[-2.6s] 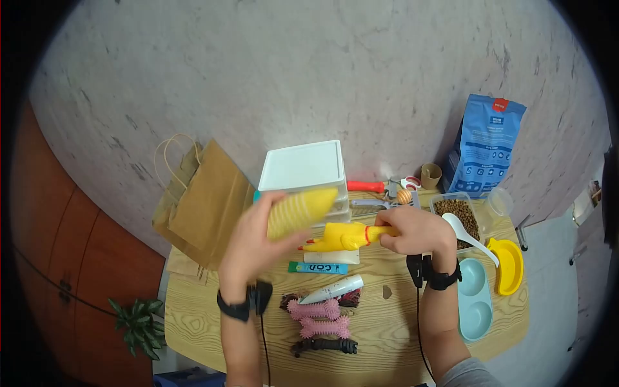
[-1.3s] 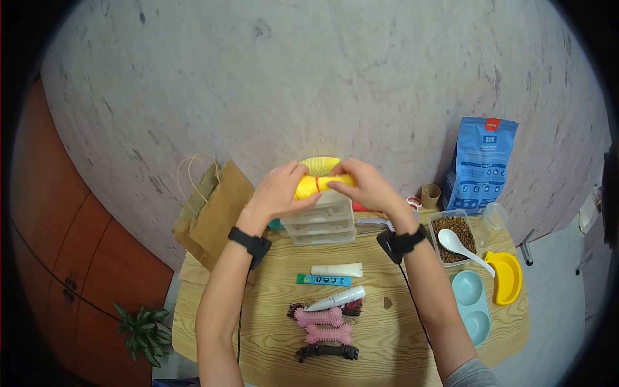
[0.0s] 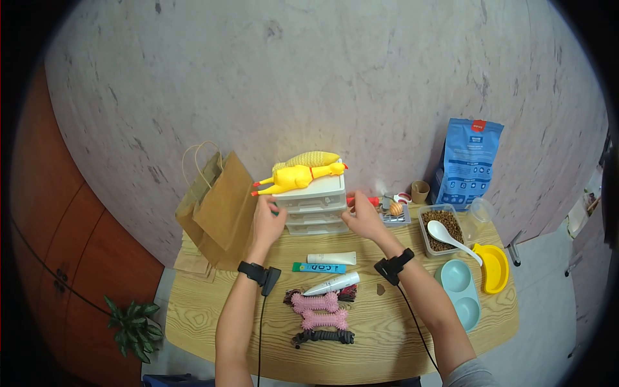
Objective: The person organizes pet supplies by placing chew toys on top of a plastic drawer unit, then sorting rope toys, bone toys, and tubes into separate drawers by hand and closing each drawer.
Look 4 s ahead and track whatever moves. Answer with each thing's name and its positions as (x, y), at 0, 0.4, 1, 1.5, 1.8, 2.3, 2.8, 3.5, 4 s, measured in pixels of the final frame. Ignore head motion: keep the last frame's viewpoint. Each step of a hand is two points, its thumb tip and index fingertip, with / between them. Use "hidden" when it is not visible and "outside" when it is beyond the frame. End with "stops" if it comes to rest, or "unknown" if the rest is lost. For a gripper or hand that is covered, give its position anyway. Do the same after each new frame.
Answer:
clear plastic drawer: (312, 203) (312, 203) (310, 204) (311, 213) (309, 221) stops
red multicolored rope toy: (327, 295) (327, 295) (327, 295) (327, 295) (327, 295) (327, 295) (332, 296) (340, 298) (339, 302)
white tube with blue end: (332, 284) (332, 284) (332, 284) (332, 284) (332, 284) (332, 284) (330, 281) (351, 276) (351, 276)
left hand: (285, 210)/(276, 197) (289, 212)/(275, 196) (287, 211)/(276, 202) (290, 228)/(274, 211) (289, 242)/(271, 222) (283, 258)/(265, 236) (313, 311)/(316, 300) (308, 304)/(312, 294) (305, 306)/(305, 298)

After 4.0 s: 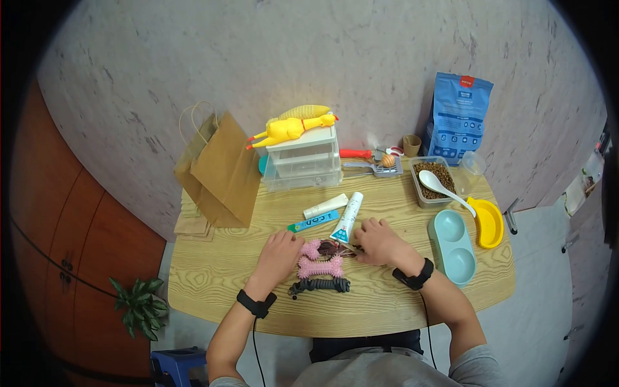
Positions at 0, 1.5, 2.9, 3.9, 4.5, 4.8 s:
clear plastic drawer: (303, 173) (303, 173) (303, 173) (299, 170) (304, 157) (302, 152)
dark gray rope toy: (321, 284) (315, 234) (298, 164) (300, 160) hidden hidden
red multicolored rope toy: (334, 249) (340, 224) (314, 146) (299, 172) hidden hidden
left hand: (300, 253)/(300, 244) (327, 234)/(324, 224) (271, 178)/(266, 176) (268, 188)/(259, 186) (277, 158)/(269, 163) (276, 156)/(268, 161)
right hand: (362, 256)/(362, 238) (337, 247)/(331, 238) (330, 160)/(336, 146) (334, 185)/(345, 173) (332, 150)/(342, 149) (331, 146)/(342, 147)

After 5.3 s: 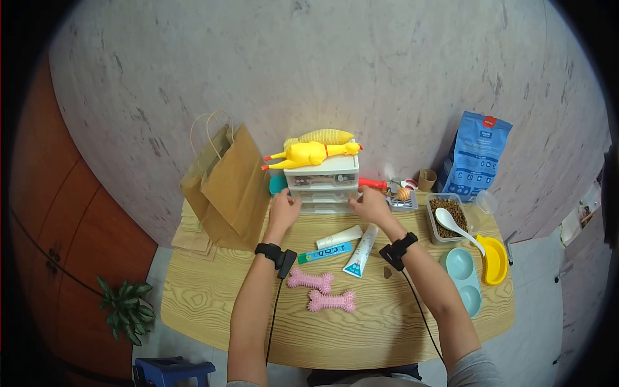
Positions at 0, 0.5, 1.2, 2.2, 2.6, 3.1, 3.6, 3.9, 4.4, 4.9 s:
clear plastic drawer: (324, 196) (324, 201) (322, 213) stops
pink rubber bone: (310, 280) (310, 280) (310, 280) (318, 283) (317, 284) (331, 279) (324, 232) (335, 202) (336, 199) (325, 200)
pink rubber bone: (332, 301) (332, 301) (332, 301) (332, 301) (332, 301) (332, 301) (329, 298) (330, 298) (333, 298) (351, 254)
left hand: (299, 198)/(287, 189) (301, 208)/(289, 194) (298, 233)/(282, 212) (331, 286)/(323, 263) (321, 289)/(317, 277) (335, 286)/(334, 269) (326, 242)/(319, 229) (331, 209)/(332, 198) (330, 200)/(329, 199) (298, 209)/(292, 206)
right hand: (349, 200)/(359, 193) (348, 210)/(357, 198) (349, 237)/(359, 220) (372, 260)/(364, 242) (357, 271)/(350, 252) (349, 295)/(353, 285) (334, 312)/(337, 291) (332, 308)/(335, 290) (331, 308)/(336, 290) (345, 264)/(353, 249)

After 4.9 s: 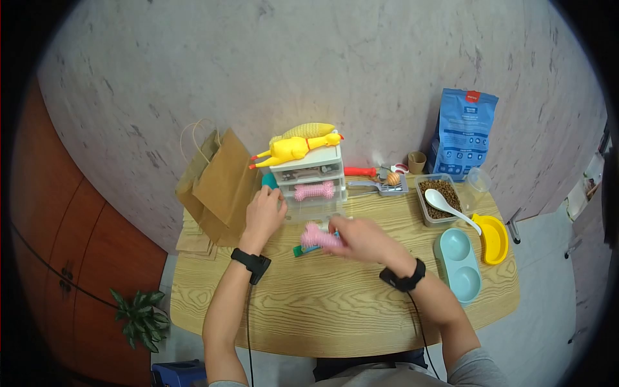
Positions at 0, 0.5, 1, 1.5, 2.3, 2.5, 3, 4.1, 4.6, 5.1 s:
clear plastic drawer: (312, 203) (312, 203) (312, 203) (312, 202) (311, 200) (313, 192) (314, 187) stops
clear plastic drawer: hidden hidden hidden hidden hidden (317, 201) (317, 201) (316, 204) (316, 213) (316, 215)
pink rubber bone: (324, 239) (300, 210) (298, 214) (302, 206) (302, 206) (302, 206) hidden hidden hidden hidden
left hand: (284, 203)/(279, 199) (286, 214)/(278, 213) (291, 218)/(282, 211) (302, 222)/(292, 210) (288, 216)/(276, 209) (292, 204)/(277, 197) (292, 190)/(276, 187) (295, 215)/(283, 206) (293, 228)/(282, 216) (294, 232)/(284, 221)
right hand: (329, 251)/(336, 235) (311, 209)/(316, 199) (327, 206)/(331, 198) (333, 207)/(336, 202) (337, 210)/(350, 210) (340, 194)/(352, 192) (337, 184)/(351, 185) (344, 212)/(350, 204) (345, 224)/(350, 215) (345, 233)/(352, 220)

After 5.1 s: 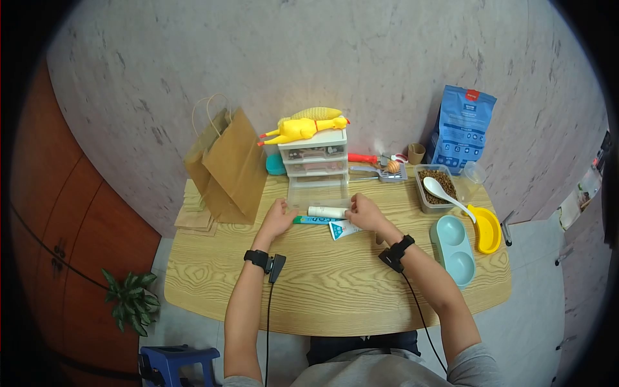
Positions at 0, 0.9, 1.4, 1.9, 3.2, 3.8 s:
white tube with blue end: (348, 228) (357, 228) (357, 228) (356, 228) (320, 185) (320, 191)
blue tube with green cap: (318, 220) (321, 230) (303, 232) (328, 184) hidden (316, 184)
cream white tube: (330, 212) (330, 212) (330, 212) (330, 212) (315, 245) (311, 232)
left hand: (296, 210)/(286, 200) (304, 234)/(306, 230) (289, 238)/(289, 233) (314, 187)/(313, 187) (306, 251)/(307, 240) (304, 242)/(302, 228)
right hand: (346, 213)/(353, 202) (339, 236)/(344, 215) (340, 236)/(345, 214) (340, 234)/(346, 215) (329, 191)/(329, 178) (335, 185)/(340, 179)

